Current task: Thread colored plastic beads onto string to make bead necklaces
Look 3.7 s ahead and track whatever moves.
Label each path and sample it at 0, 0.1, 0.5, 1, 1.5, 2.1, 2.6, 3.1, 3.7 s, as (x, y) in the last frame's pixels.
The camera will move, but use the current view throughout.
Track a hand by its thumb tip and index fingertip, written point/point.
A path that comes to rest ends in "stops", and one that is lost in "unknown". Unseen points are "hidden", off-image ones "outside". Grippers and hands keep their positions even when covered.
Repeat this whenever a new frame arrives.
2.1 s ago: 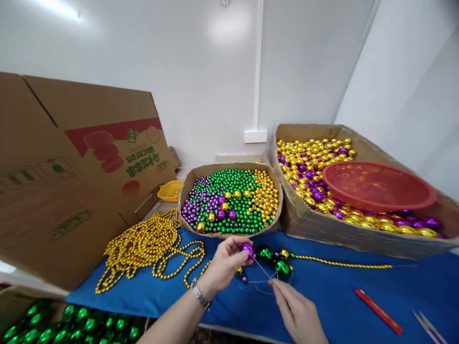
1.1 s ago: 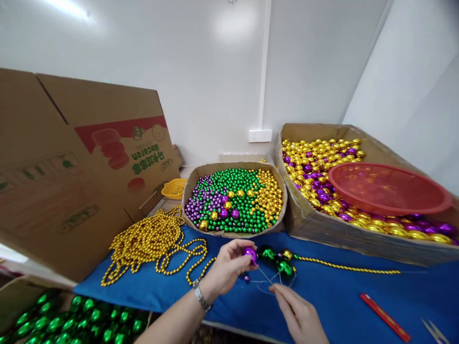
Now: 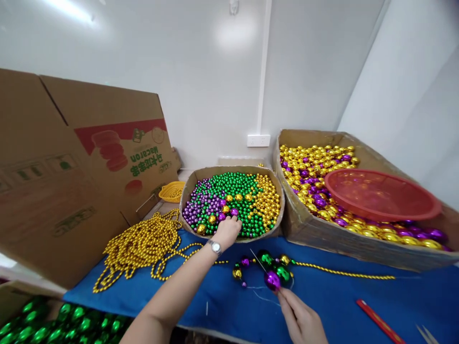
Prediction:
small green bead: hidden hidden hidden (247, 243) (256, 258) (266, 265) (264, 267) (258, 271) (259, 274)
large gold bead: hidden hidden hidden hidden (235, 217) (242, 217) (242, 248) (245, 255) (248, 260)
left hand: (235, 226)/(240, 227) (236, 225)/(240, 227) (234, 225)/(239, 224) (246, 241)/(248, 238) (251, 249)/(254, 242) (240, 212)/(243, 210) (241, 244)/(247, 236) (251, 259)/(253, 248) (253, 263)/(250, 252)

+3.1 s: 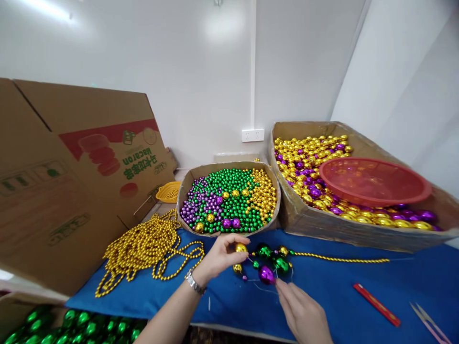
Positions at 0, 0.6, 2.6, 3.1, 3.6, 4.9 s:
long beading needle: (253, 263) (256, 266) hidden (261, 258) (260, 258) (341, 200)
large purple bead: (266, 275) (265, 278) hidden (273, 276) (273, 277) (300, 306)
small green bead: (256, 265) (257, 268) hidden (265, 262) (265, 264) hidden
large gold bead: (241, 250) (244, 255) hidden (255, 251) (254, 252) (310, 303)
small purple bead: hidden hidden hidden (235, 224) (241, 237) (312, 298)
left hand: (248, 254)/(249, 243) (250, 257)/(247, 247) (222, 211)/(222, 208) (235, 220)/(238, 219) (241, 235)/(243, 230) (303, 286)/(304, 257)

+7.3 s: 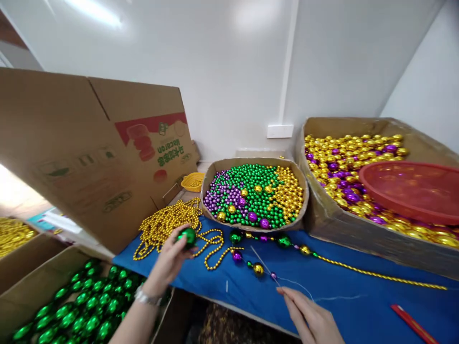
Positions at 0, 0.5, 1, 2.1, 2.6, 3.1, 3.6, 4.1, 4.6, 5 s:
long beading needle: (265, 266) (266, 280) (265, 289) (273, 288) (275, 258) (279, 256) (284, 254) (284, 254) (282, 256) (282, 261)
jumbo green bead: (187, 238) (242, 247) (246, 252) (260, 263) (287, 276) (292, 275) (297, 273) (297, 273) (295, 275) (292, 274)
small gold bead: hidden hidden hidden hidden hidden hidden (275, 233) (272, 233) (272, 236) (280, 251)
left hand: (185, 236)/(186, 225) (241, 242)/(241, 233) (239, 238)/(249, 245) (266, 270)/(258, 251) (267, 220)/(267, 215) (280, 208)/(279, 209) (272, 228)/(275, 227) (270, 230)/(273, 228) (271, 234)/(276, 231) (283, 252)/(284, 246)
right hand: (289, 300)/(278, 288) (289, 308)/(276, 297) (290, 322)/(276, 310) (287, 310)/(275, 300) (301, 304)/(290, 292) unknown

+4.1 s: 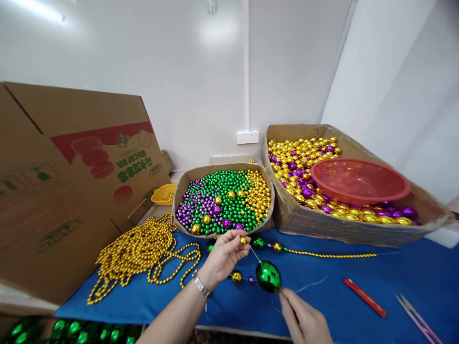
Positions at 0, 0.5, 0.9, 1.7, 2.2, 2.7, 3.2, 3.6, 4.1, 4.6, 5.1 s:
long beading needle: (257, 258) (257, 261) (257, 265) (272, 255) (267, 259) (269, 257) (272, 251) (276, 249) (256, 269) (257, 269) (260, 272)
jumbo green bead: (268, 276) (267, 278) (266, 277) (277, 280) (277, 284) (277, 288) stops
small gold bead: (243, 240) (244, 243) (252, 256) hidden hidden (277, 304) stops
large purple bead: (239, 227) (239, 227) (239, 227) (241, 224) (243, 222) (219, 227) (217, 230) (219, 233) (231, 243) (234, 245) (242, 254)
left hand: (242, 237)/(245, 234) (243, 241)/(248, 236) (255, 257)/(256, 251) (255, 238)/(260, 232) (248, 225)/(248, 220) (219, 221)/(221, 218) (215, 225)/(216, 220) (216, 228)/(218, 223) (229, 236)/(230, 234) (232, 238)/(232, 237) (244, 250)/(241, 245)
right hand: (284, 299)/(275, 290) (284, 302)/(274, 291) (281, 295)/(272, 283) (281, 274)/(271, 264) (280, 283)/(270, 275) (285, 283)/(277, 274) (289, 279)/(282, 272) (293, 278)/(285, 271) (282, 294)/(271, 286) stops

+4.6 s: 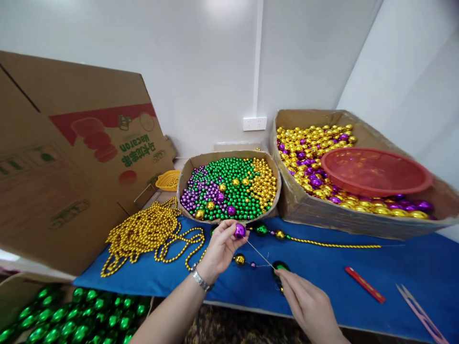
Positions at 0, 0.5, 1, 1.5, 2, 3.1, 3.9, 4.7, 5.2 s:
long beading needle: (260, 254) (263, 257) (257, 244) (258, 245) (255, 245) (259, 250) (256, 243) stops
large purple bead: (240, 231) (248, 241) (267, 256) (270, 261) (268, 260) (270, 261) (271, 261) (269, 262) (266, 260)
small green bead: hidden hidden hidden hidden (239, 226) (252, 240) (260, 248) (258, 249) (256, 247)
large gold bead: hidden hidden (211, 206) (211, 206) (211, 206) (211, 206) (217, 204) (240, 227) (246, 234)
left hand: (237, 225)/(237, 224) (249, 237)/(245, 231) (245, 232)/(247, 227) (228, 218)/(230, 216) (238, 221)/(240, 221) (251, 235)/(252, 232) (221, 206)/(221, 200) (238, 224)/(240, 219) (252, 238)/(246, 227)

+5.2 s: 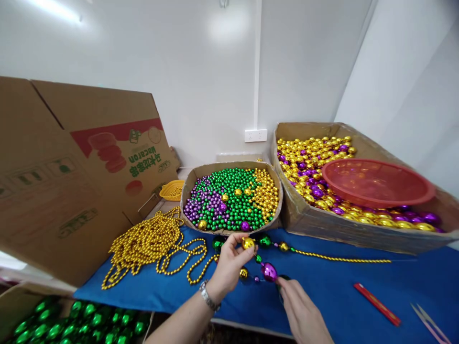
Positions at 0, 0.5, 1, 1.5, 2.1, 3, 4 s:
long beading needle: (258, 257) (262, 264) (268, 260) (263, 259) (260, 259) (265, 294) (298, 227)
large purple bead: (269, 272) (272, 279) (279, 278) (275, 277) (274, 276) (273, 306) (301, 315)
small green bead: (259, 259) (264, 267) (270, 266) (266, 263) (262, 262) (266, 297) hidden
large gold bead: (248, 245) (256, 255) (263, 253) (258, 252) (253, 251) (260, 288) (316, 316)
small purple bead: hidden hidden hidden (228, 206) (244, 239) (255, 279) (315, 313)
left hand: (254, 249)/(248, 237) (260, 259)/(258, 245) (216, 210)/(219, 206) (227, 209)/(229, 206) (242, 236)/(242, 231) (253, 271)/(252, 275) (285, 260)/(291, 245)
right hand: (285, 291)/(274, 279) (280, 283)/(277, 276) (285, 283)/(284, 274) (283, 281)/(282, 274) (283, 283)/(283, 275) (281, 309)/(273, 294) (313, 264)/(300, 265)

